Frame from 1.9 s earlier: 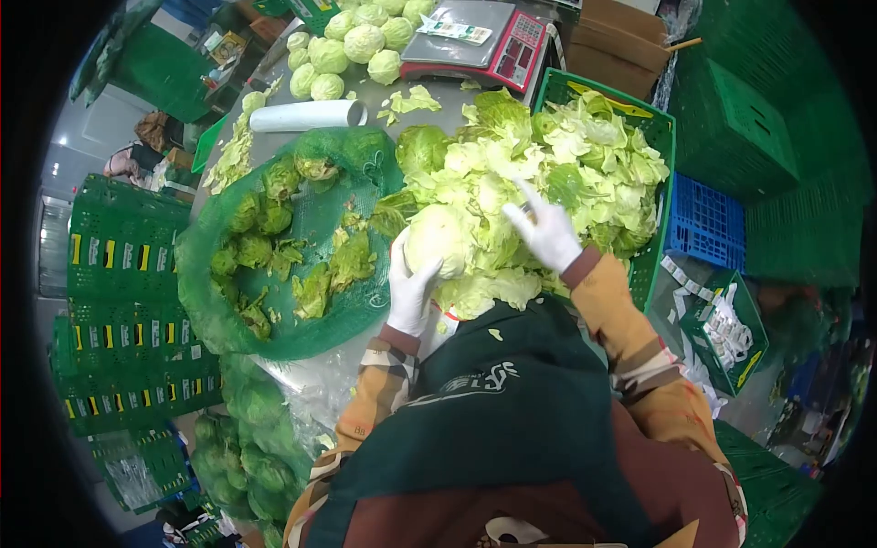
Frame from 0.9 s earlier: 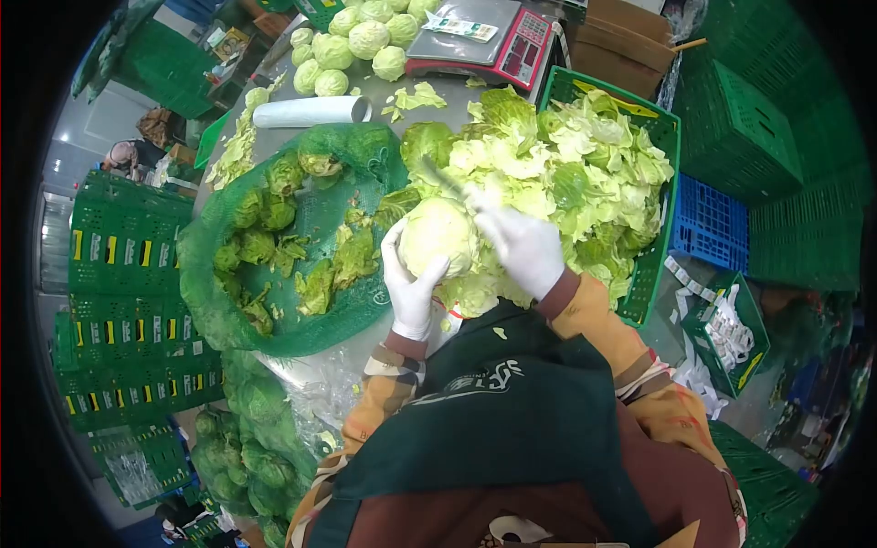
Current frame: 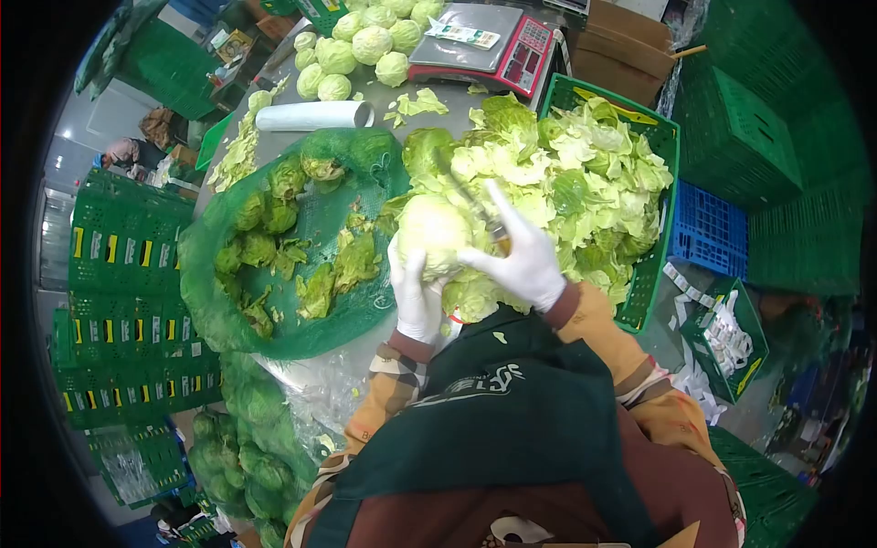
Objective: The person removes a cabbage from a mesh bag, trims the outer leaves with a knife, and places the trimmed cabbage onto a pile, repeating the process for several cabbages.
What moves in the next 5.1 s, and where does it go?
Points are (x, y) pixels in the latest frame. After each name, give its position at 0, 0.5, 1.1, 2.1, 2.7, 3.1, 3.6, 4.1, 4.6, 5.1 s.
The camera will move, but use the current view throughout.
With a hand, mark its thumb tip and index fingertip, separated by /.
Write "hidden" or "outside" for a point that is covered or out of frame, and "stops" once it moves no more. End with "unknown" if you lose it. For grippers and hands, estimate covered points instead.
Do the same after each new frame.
pale green cabbage: (434, 236) (437, 237) (439, 245) (447, 243) (442, 246) (435, 258) (449, 262) (442, 258) (429, 265) (430, 271)
knife with yellow handle: (471, 200) (457, 220) (439, 256) (453, 234) (485, 224) (501, 213) (499, 238) (437, 246) (506, 185) (495, 183)
left hand: (415, 246)/(413, 223) (389, 243)/(437, 224) (402, 247)/(454, 227) (407, 238)/(456, 231) (407, 250)/(441, 231) (378, 252)/(440, 230) (396, 243)/(454, 230) (390, 248)/(442, 227) (372, 262)/(425, 234) (376, 262)/(426, 236)
right hand: (479, 227)/(492, 181) (457, 269)/(481, 193) (462, 273)/(462, 214) (474, 247)/(469, 200) (463, 236)/(474, 223) (471, 244)/(490, 176) (480, 244)/(491, 225) (468, 263)/(475, 210) (512, 221)/(512, 195) (504, 222)/(501, 194)

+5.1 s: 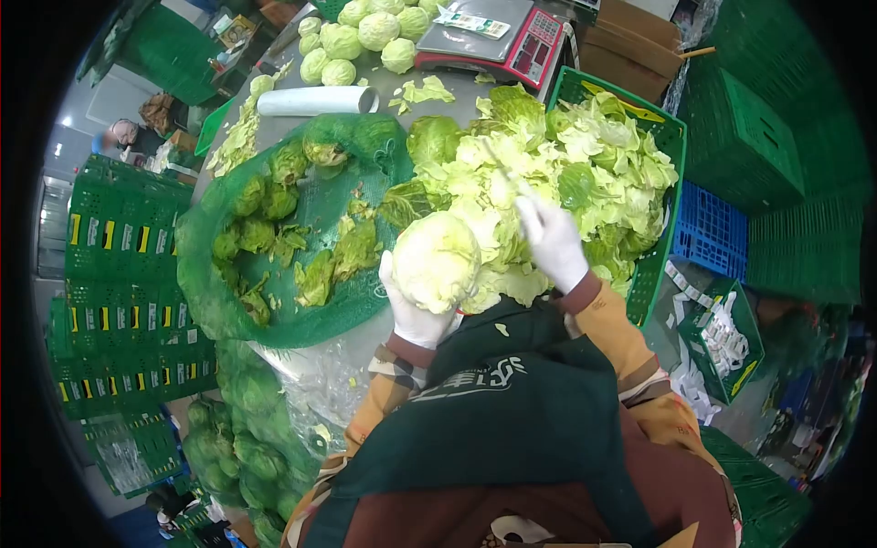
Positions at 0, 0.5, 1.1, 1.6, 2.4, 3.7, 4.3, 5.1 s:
pale green cabbage: (436, 260) (435, 255) (446, 258) (427, 260) (386, 95) hidden hidden hidden
knife with yellow handle: (504, 173) (471, 224) (496, 219) (498, 206) (518, 170) (516, 167) (509, 178) (544, 192)
large green cabbage: hidden hidden hidden hidden hidden (246, 309) (253, 298) (518, 194)
left hand: (381, 250)/(432, 224) (377, 252)/(427, 226) (395, 237)/(443, 225) (392, 240)/(433, 219) (356, 83)/(386, 78) (239, 302)/(235, 313) (261, 291)/(240, 302) (526, 225)/(517, 163)
right hand: (513, 213)/(511, 184) (483, 251)/(473, 213) (476, 236)/(475, 226) (496, 245)/(499, 225) (507, 191)/(507, 191) (512, 188)/(510, 191) (507, 188)/(508, 190) (548, 226)/(558, 222)

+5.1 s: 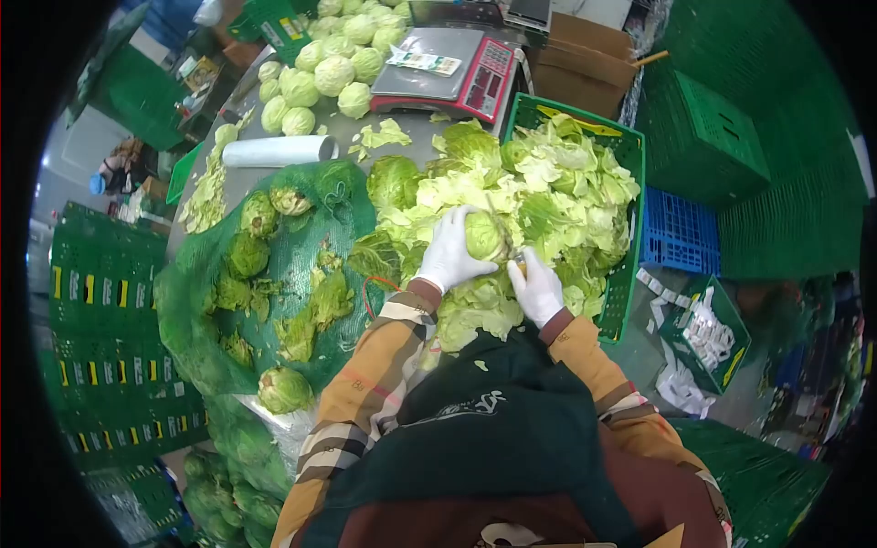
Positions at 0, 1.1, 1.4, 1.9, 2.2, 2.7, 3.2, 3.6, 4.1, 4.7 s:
knife with yellow handle: (503, 230) (504, 241) (485, 242) (464, 230) (444, 239) (443, 217) (428, 228) (465, 198) (454, 227) (429, 250)
large green cabbage: (478, 236) (450, 264) (435, 261) (446, 252) (443, 251) (445, 258) (440, 263) (434, 269) (411, 265) (434, 261)
left hand: (488, 265)/(474, 205) (463, 291)/(423, 247) (431, 263)/(407, 255) (470, 267)/(415, 234) (467, 271)/(414, 231) (464, 274)/(413, 236) (459, 284)/(413, 244) (452, 293)/(409, 249) (416, 279)/(390, 261) (456, 281)/(404, 238)
right hand: (510, 263)/(520, 257) (494, 274)/(500, 277) (464, 261)/(483, 243) (480, 258)/(488, 236) (465, 254)/(466, 220) (458, 238)/(459, 222) (449, 247)/(458, 235) (453, 231)/(470, 214) (453, 258)/(465, 251) (446, 260)/(445, 220)

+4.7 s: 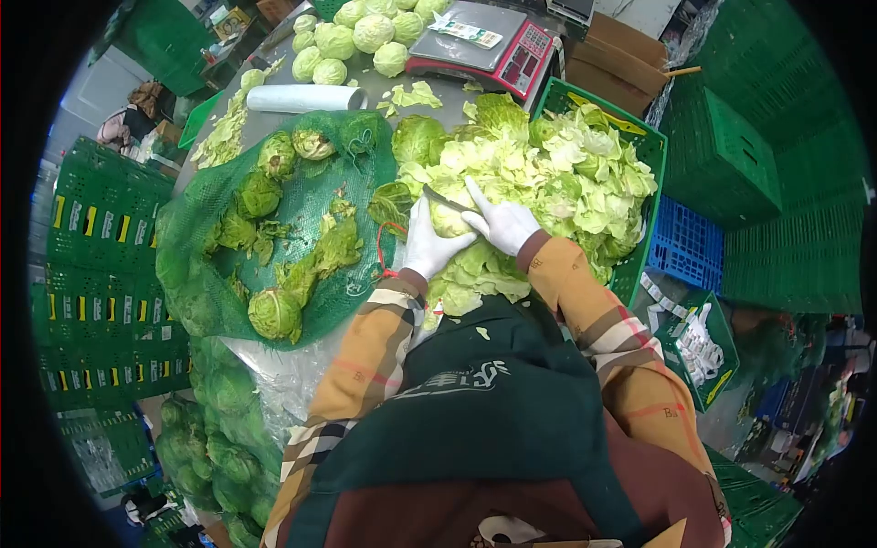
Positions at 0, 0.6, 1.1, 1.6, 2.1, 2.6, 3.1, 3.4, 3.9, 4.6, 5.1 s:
knife with yellow handle: (451, 204) (489, 163) (431, 198) (464, 219) (491, 203) (489, 223) (472, 194) (507, 184) (464, 237) (469, 209) (461, 220)
large green cabbage: (454, 216) (461, 222) (424, 242) (463, 232) (465, 232) (441, 240) (458, 241) (460, 243) (463, 241) (462, 250) (448, 258)
left hand: (473, 239)/(426, 191) (468, 254)/(429, 198) (432, 240)/(422, 237) (483, 252)/(437, 203) (477, 261)/(437, 211) (456, 269)/(414, 222) (463, 267)/(424, 215) (483, 262)/(431, 220) (483, 268)/(439, 220) (473, 283)/(433, 228) (455, 289)/(420, 231)
right hand: (467, 217)/(471, 177) (479, 195)/(502, 150) (442, 220)/(453, 216) (477, 238)/(488, 204) (492, 207)/(492, 199) (471, 239)/(475, 217) (465, 230)/(483, 210) (498, 213)/(509, 212) (484, 249)/(480, 208) (460, 257)/(490, 189) (460, 263)/(479, 206)

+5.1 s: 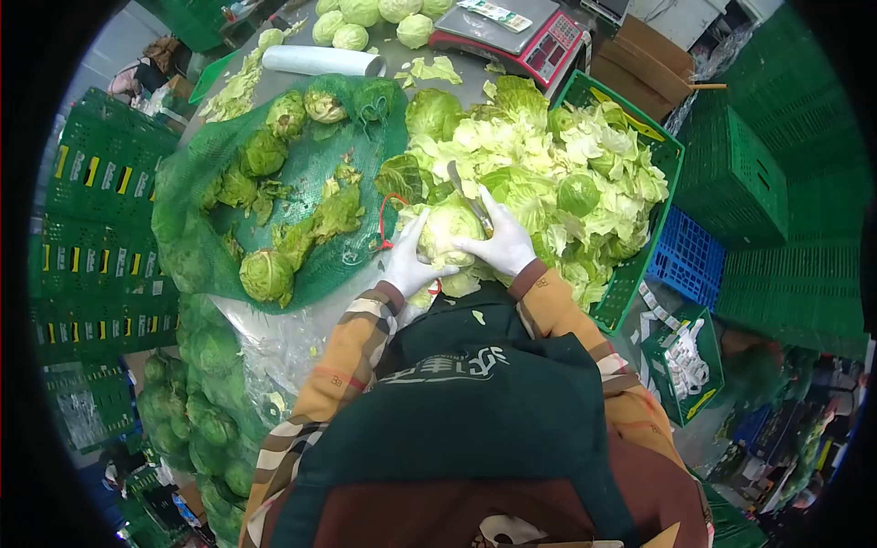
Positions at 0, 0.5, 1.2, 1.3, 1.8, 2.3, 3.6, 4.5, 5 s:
knife with yellow handle: (469, 199) (502, 194) (505, 185) (468, 185) (467, 173) (468, 159) (490, 147) (492, 170) (456, 180)
large green cabbage: (451, 236) (451, 234) (437, 251) (445, 246) (441, 227) (451, 222) (445, 207) (425, 219) (451, 206)
left hand: (453, 268)/(425, 205) (450, 272)/(428, 208) (424, 240)/(433, 235) (432, 232)/(439, 225) (451, 237)/(425, 204) (471, 259)/(426, 194) (454, 256)/(400, 169) (355, 199)/(425, 175) (379, 191)/(450, 192)
right hand: (463, 243)/(488, 187) (483, 229)/(498, 202) (486, 219)/(502, 194) (458, 223)/(480, 192) (458, 221)/(478, 193) (455, 221)/(479, 171) (472, 210)/(485, 173) (475, 200)/(465, 186) (475, 214)/(487, 165)

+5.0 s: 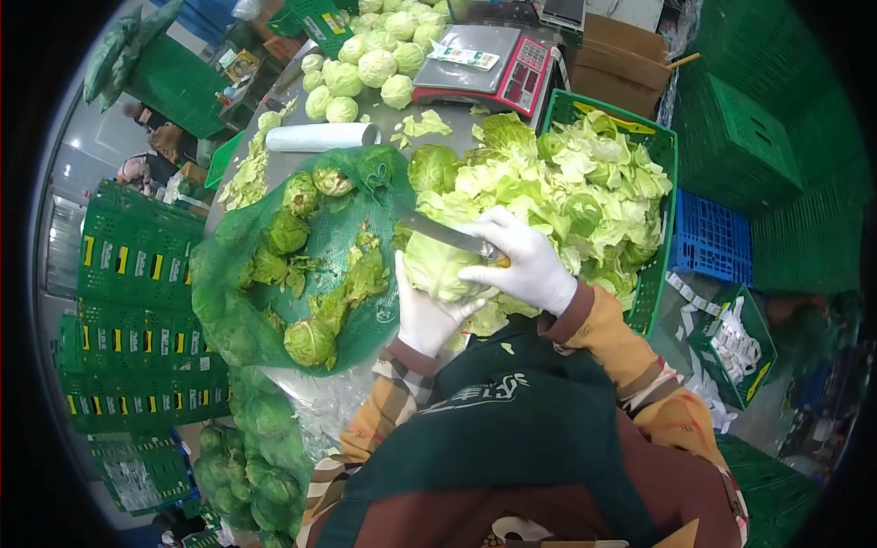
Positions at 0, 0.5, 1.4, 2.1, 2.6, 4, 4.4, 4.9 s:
knife with yellow handle: (449, 236) (502, 185) (517, 207) (514, 186) (502, 188) (495, 201) (481, 225) (480, 209)
large green cabbage: (447, 260) (418, 253) (343, 11) hidden hidden hidden hidden hidden
small leafy green cabbage: (310, 342) (310, 342) hidden (277, 364) (262, 353) (452, 238) (454, 247) (453, 239)
left hand: (392, 255)/(455, 243) (387, 243)/(442, 231) (376, 76)/(378, 73) (302, 341)/(275, 347) (332, 314)/(283, 298) (487, 268)/(433, 222) (466, 248)/(442, 229) (462, 238)/(428, 220)
right hand: (473, 262)/(473, 216) (503, 218)/(507, 208) (509, 215)/(509, 220) (509, 210)/(512, 214) (509, 203)/(512, 201) (490, 217)/(496, 203) (484, 254)/(503, 229) (489, 232)/(496, 217)

